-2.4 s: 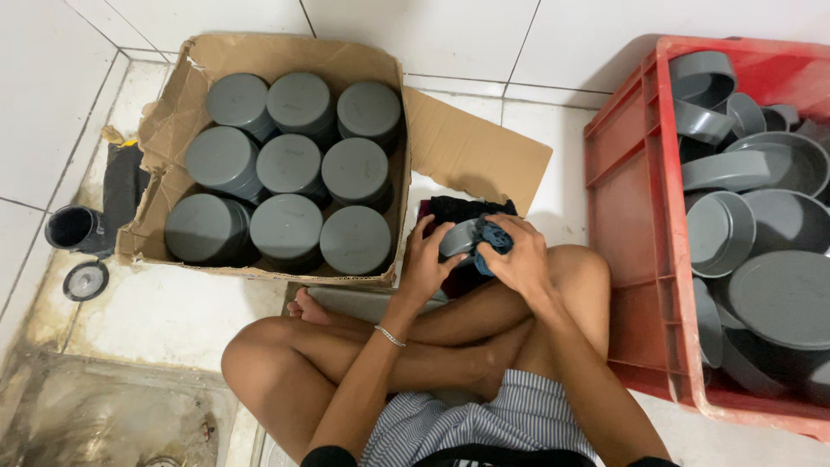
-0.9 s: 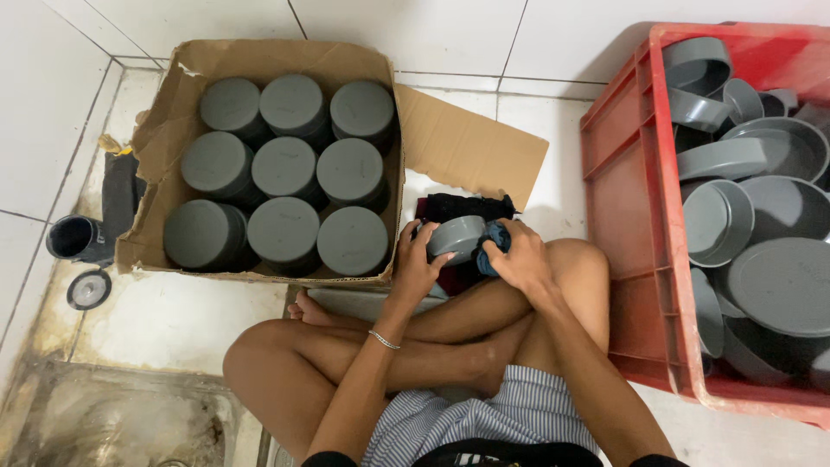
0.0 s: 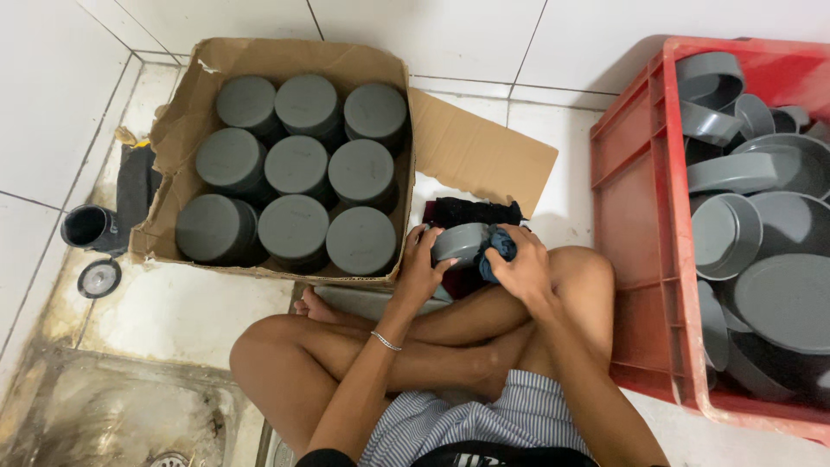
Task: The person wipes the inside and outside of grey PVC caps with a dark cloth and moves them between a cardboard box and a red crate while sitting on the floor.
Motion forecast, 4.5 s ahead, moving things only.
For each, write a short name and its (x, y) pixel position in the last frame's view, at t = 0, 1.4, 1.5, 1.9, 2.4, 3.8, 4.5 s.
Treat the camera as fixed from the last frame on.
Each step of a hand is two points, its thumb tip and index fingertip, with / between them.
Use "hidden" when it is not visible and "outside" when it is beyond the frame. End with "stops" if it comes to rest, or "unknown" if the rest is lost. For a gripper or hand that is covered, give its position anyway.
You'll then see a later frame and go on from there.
grey PVC cap: (460, 244) (460, 240) (460, 238) (458, 238) (466, 229) (338, 151) (209, 73)
left hand: (454, 261)/(442, 233) (459, 252)/(456, 223) (460, 252)/(450, 223) (460, 251)/(448, 226) (457, 242)/(439, 222) (336, 202)/(296, 146) (228, 118)/(180, 76)
right hand: (492, 249)/(497, 226) (475, 256)/(471, 227) (489, 246)/(487, 220) (485, 246)/(482, 218) (516, 229)/(507, 216) (363, 205)/(360, 113) (232, 115)/(227, 45)

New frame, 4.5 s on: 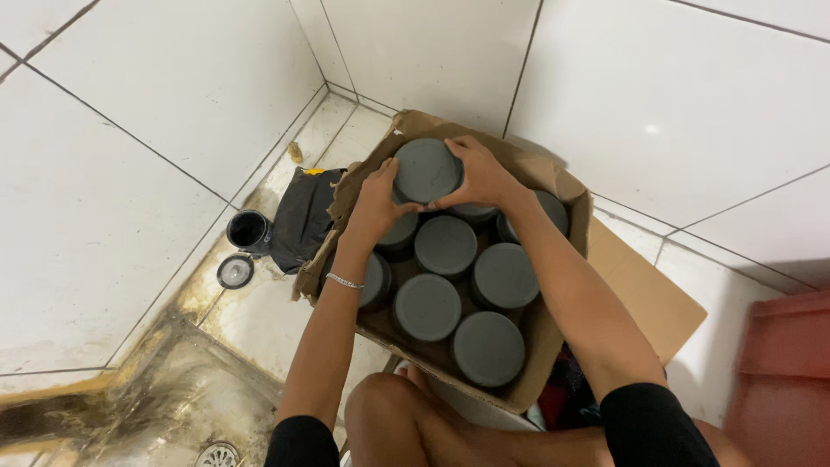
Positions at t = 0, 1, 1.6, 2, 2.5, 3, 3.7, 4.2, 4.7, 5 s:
left hand: (422, 207)/(396, 158) (440, 199)/(428, 163) (722, 322)/(734, 307) outside outside outside outside outside outside outside
right hand: (431, 210)/(443, 141) (462, 191)/(466, 161) (746, 336)/(741, 323) outside outside outside outside outside outside outside

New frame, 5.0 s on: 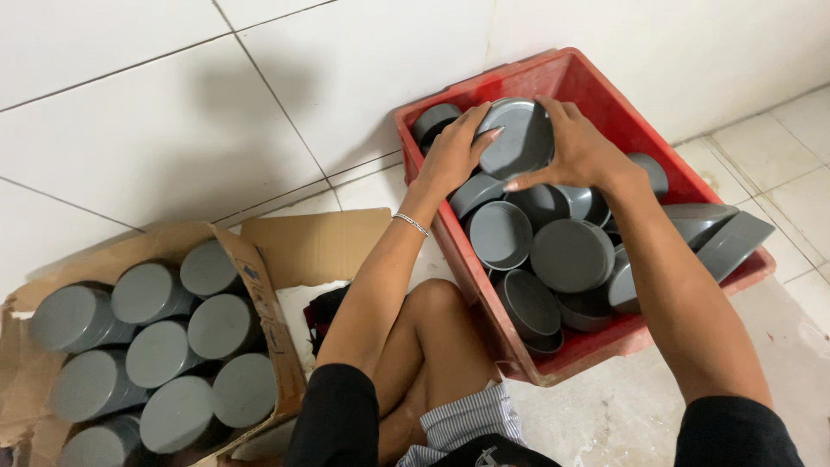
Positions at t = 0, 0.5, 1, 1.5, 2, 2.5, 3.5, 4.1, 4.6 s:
dark blue cloth: (380, 302) (380, 302) (380, 302) (380, 302) (375, 300) (347, 307) (336, 338) (338, 328) (347, 314)
grey PVC cap: (514, 139) (413, 200) (343, 283) (340, 320) (344, 323) (359, 322) stops
left hand: (498, 132)/(490, 102) (412, 203)/(376, 184) (352, 331)/(308, 266) (341, 361)/(320, 305) (351, 361)/(316, 318) (367, 357)/(319, 321) stops
right hand: (505, 194)/(539, 98) (420, 252)/(418, 162) (349, 338)/(329, 258) (347, 359)/(320, 296) (387, 315)/(373, 291) (342, 314)/(341, 290) (350, 348)/(330, 322) (352, 341)/(338, 320) (361, 327)/(346, 297)

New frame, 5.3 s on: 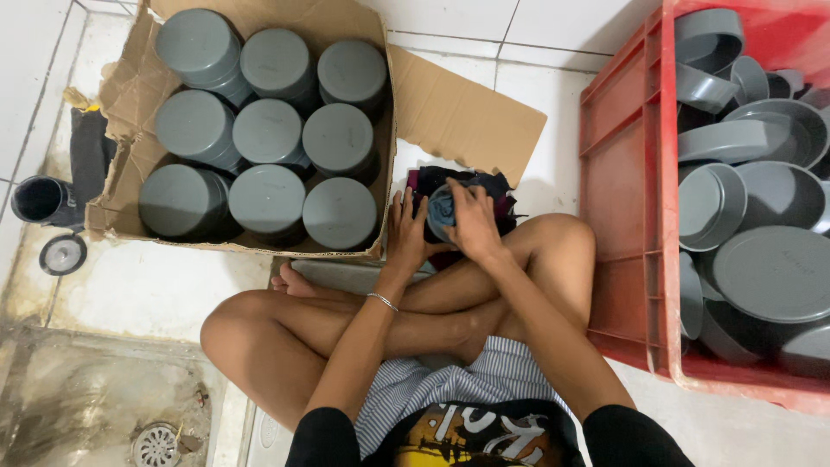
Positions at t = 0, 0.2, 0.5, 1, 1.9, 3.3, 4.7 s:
dark blue cloth: (445, 208) (451, 238) (454, 205) (466, 223) (440, 223) (431, 215) (434, 232)
right hand: (447, 230)/(450, 181) (445, 260)/(446, 233) (459, 226)/(456, 179) (467, 235)/(470, 193) (441, 241)/(440, 183) (436, 230)/(431, 173) (438, 247)/(434, 214)

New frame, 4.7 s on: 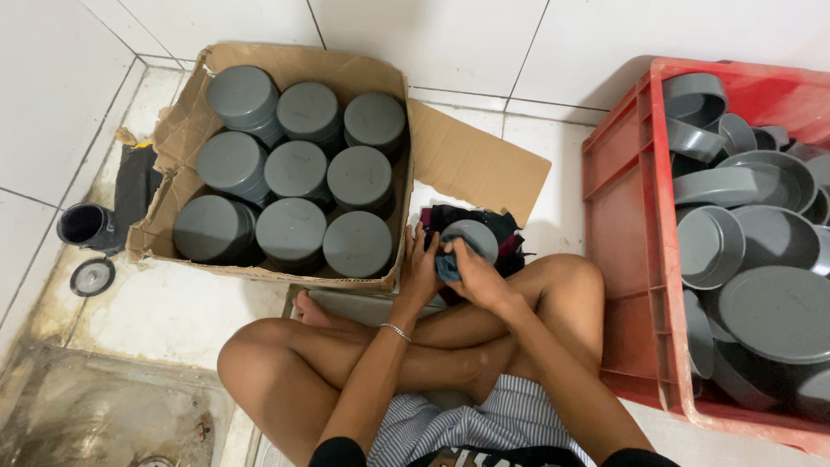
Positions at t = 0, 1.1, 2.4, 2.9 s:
dark blue cloth: (447, 265) (473, 240) (466, 241) (480, 262)
left hand: (452, 277)/(436, 234) (467, 284)/(438, 231) stops
right hand: (450, 280)/(447, 248) (472, 256)/(475, 226) (465, 257)/(466, 229) (486, 279)/(481, 246)

